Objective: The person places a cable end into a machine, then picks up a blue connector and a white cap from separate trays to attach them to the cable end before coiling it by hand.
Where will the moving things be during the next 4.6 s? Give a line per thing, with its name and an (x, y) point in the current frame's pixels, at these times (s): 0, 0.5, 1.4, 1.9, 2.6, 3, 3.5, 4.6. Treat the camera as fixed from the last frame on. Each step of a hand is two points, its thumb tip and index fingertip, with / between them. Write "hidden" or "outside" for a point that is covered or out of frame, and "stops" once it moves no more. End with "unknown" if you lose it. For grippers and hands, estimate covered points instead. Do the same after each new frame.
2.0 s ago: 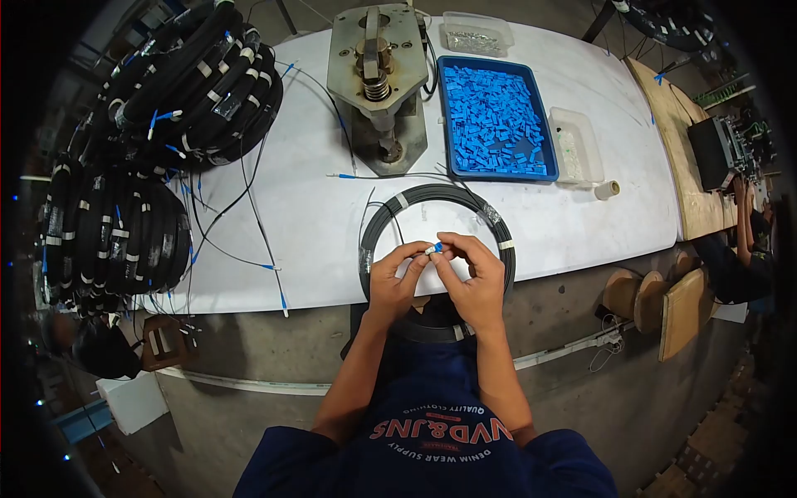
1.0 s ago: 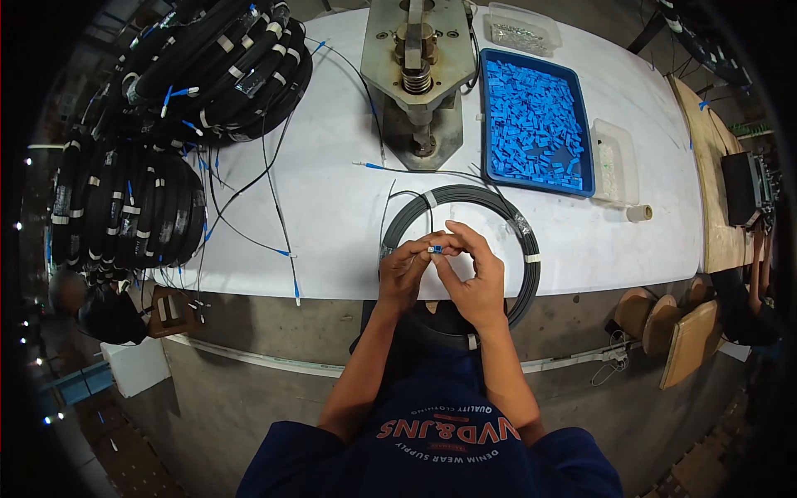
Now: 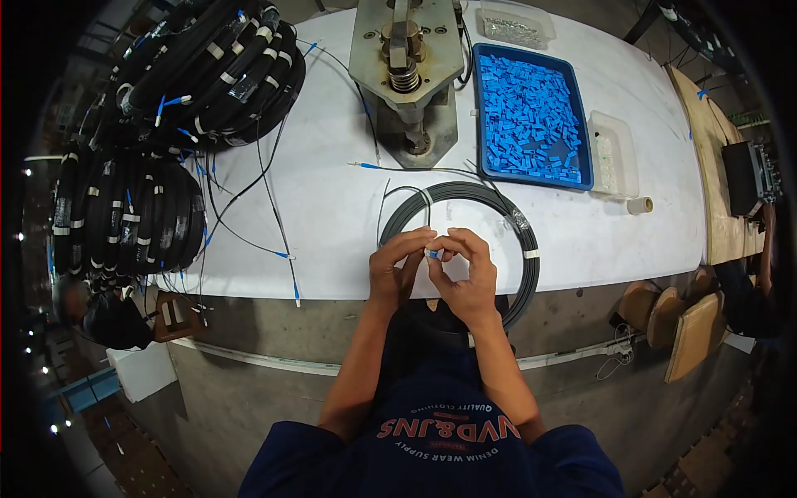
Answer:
blue connector housing: (435, 254) (436, 251) (431, 253) (431, 254) (439, 247) (441, 245) (450, 242) (447, 233)
right hand: (432, 259)/(448, 230) (434, 255)/(460, 224) (430, 259)/(453, 227) (430, 260)/(452, 229) (436, 256)/(458, 228) (434, 252)/(450, 229) (444, 248)/(452, 232) (439, 242)/(444, 227)

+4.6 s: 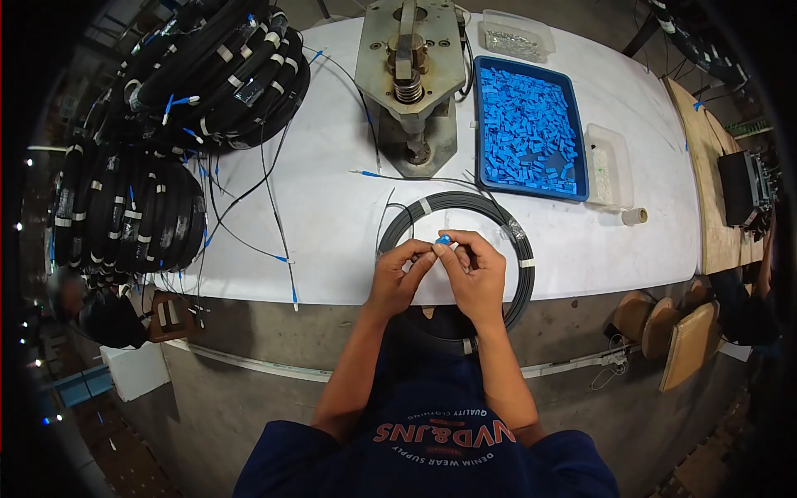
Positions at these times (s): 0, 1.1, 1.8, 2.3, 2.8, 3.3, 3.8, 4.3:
blue connector housing: (445, 240) (477, 242) (474, 244) (469, 246) (470, 245) (466, 246) (463, 249) (467, 254)
left hand: (432, 257)/(437, 253) (444, 257)/(446, 247) (452, 258)/(451, 249) (446, 257)/(447, 247) (450, 260)/(449, 246) (449, 257)/(449, 245) (448, 254)/(446, 243) (442, 262)/(446, 252)
right hand: (437, 249)/(442, 234) (483, 245)/(478, 232) (485, 246)/(477, 237) (478, 248)/(474, 237) (484, 243)/(474, 238) (479, 245)/(472, 238) (465, 251)/(459, 243) (465, 257)/(462, 248)

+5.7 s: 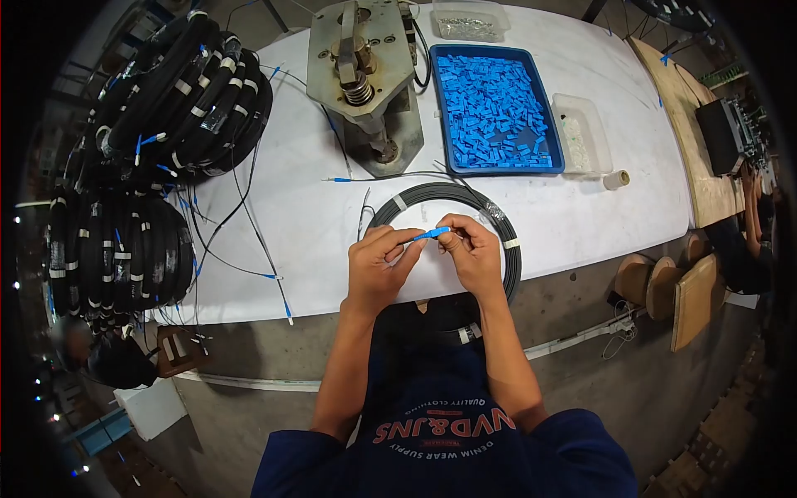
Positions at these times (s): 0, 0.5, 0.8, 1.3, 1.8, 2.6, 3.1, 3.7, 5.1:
coiled black cable: (442, 263) (443, 262) (438, 263) (438, 263) (441, 275) (484, 265) (538, 253) (556, 221) (548, 233)
blue connector housing: (441, 232) (444, 227) (493, 204) (490, 206) (493, 215) (531, 214) (570, 201) (564, 187) (554, 184)
left hand: (421, 244)/(421, 234) (426, 237)/(424, 226) (420, 216)/(409, 175) (411, 210)/(396, 169) (407, 222)/(397, 189) (478, 212)/(477, 184) (537, 213)/(533, 177) (562, 191)/(562, 181) (551, 190)/(553, 182)
right hand: (437, 234)/(434, 225) (442, 231)/(440, 225) (491, 208)/(497, 202) (490, 209)/(492, 201) (494, 218)/(495, 210) (531, 215)/(532, 210) (569, 205)/(573, 197) (580, 191)/(587, 179) (591, 171)/(596, 167)

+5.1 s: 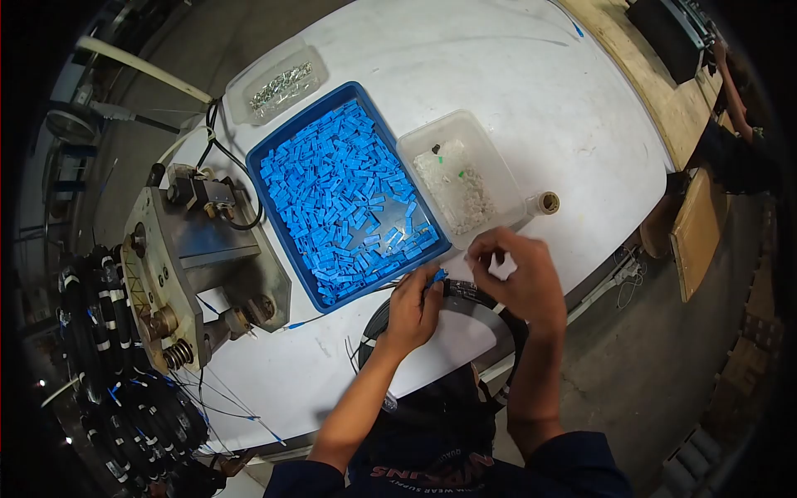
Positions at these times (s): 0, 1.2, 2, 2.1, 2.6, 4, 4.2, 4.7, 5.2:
coiled black cable: (442, 351) (440, 363) (444, 361) (444, 361) (444, 362) (434, 375) (420, 388) (385, 403) (378, 400)
blue connector housing: (440, 275) (447, 280) (435, 268) (435, 268) (437, 269) (439, 297) (288, 329) stops
small white cap: (471, 256) (453, 276) (442, 261) (442, 260) (444, 263) hidden hidden hidden hidden
left hand: (436, 286)/(438, 271) (438, 291)/(444, 271) (427, 282)/(432, 258) (428, 281)/(432, 256) (426, 279)/(434, 256) (407, 334)/(398, 314) (387, 357)/(355, 331) (340, 385)/(306, 379) (335, 375)/(300, 373)
right hand: (473, 263)/(478, 255) (466, 280)/(454, 272) (439, 282)/(451, 254) (439, 282)/(447, 255) (442, 283)/(447, 258) (428, 310)/(433, 290) (407, 333)/(411, 313) (346, 358)/(341, 334) (333, 359)/(331, 337)

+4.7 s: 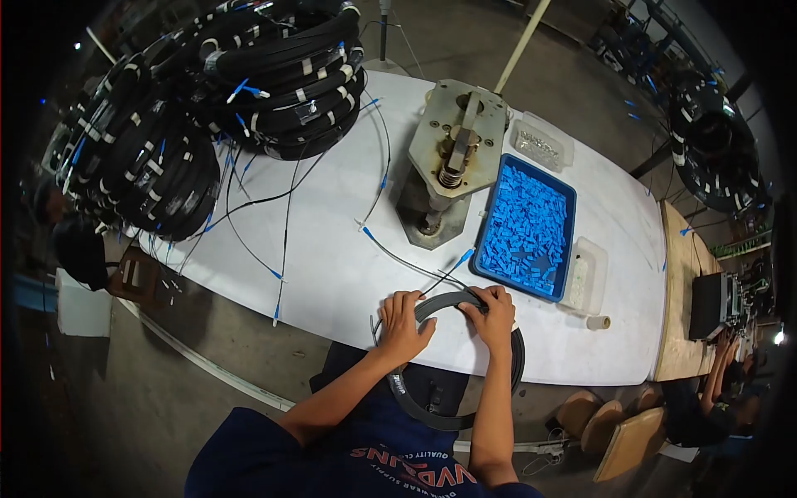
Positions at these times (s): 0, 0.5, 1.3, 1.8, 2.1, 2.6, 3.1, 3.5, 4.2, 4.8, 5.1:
coiled black cable: (453, 359) (443, 355) (406, 338) (408, 337) (395, 329) (398, 332) (394, 332) (395, 331) (395, 331) (404, 333) (408, 332)
blue connector housing: (468, 254) (468, 254) (284, 181) (284, 187) (273, 197) (291, 201) stops
left hand: (432, 321)/(421, 293) (424, 313)/(408, 286) (353, 226)/(299, 233) (401, 303)/(382, 264) (399, 273)/(398, 255) (405, 277)/(407, 260) (393, 262)/(379, 235) (383, 238)/(378, 220) (398, 252)/(401, 247) (379, 252)/(382, 256) (397, 251)/(401, 255)
right hand: (459, 307)/(471, 291) (450, 299)/(463, 286) (450, 281)/(453, 277) (454, 280)/(455, 276) (458, 289)/(458, 285) (434, 257)/(442, 246) (419, 265)/(427, 262) (425, 274)/(434, 270) (405, 258)/(409, 250) (405, 279)/(408, 272) (429, 272)/(431, 263)

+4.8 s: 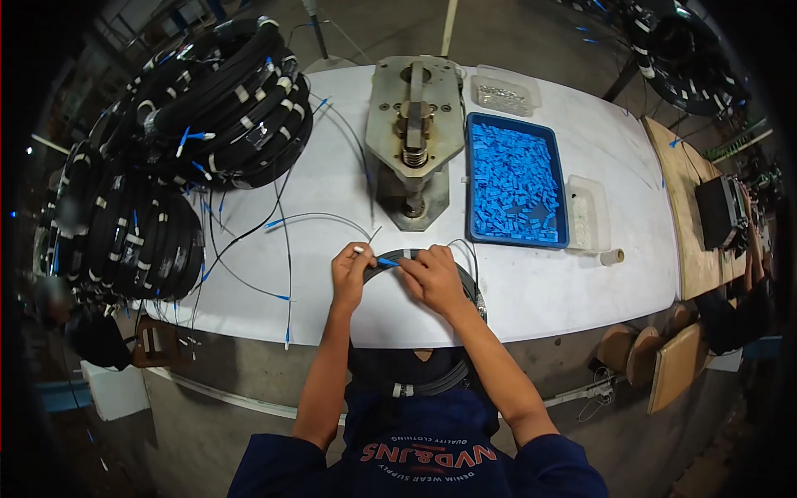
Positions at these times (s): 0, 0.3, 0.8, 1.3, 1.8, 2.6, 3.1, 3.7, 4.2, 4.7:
left hand: (370, 250)/(374, 253) (388, 244)/(392, 246) (398, 240)/(401, 230) (394, 242)/(394, 237) (406, 250)/(406, 246) (395, 238)/(400, 236) (396, 238)/(400, 235) (403, 208)/(401, 211) stops
right hand: (403, 270)/(404, 262) (423, 257)/(423, 246) (423, 270)/(423, 257) (426, 260)/(427, 251) (428, 257)/(433, 248) (431, 252)/(441, 251) (434, 252)/(443, 252) (448, 218)/(452, 216) stops

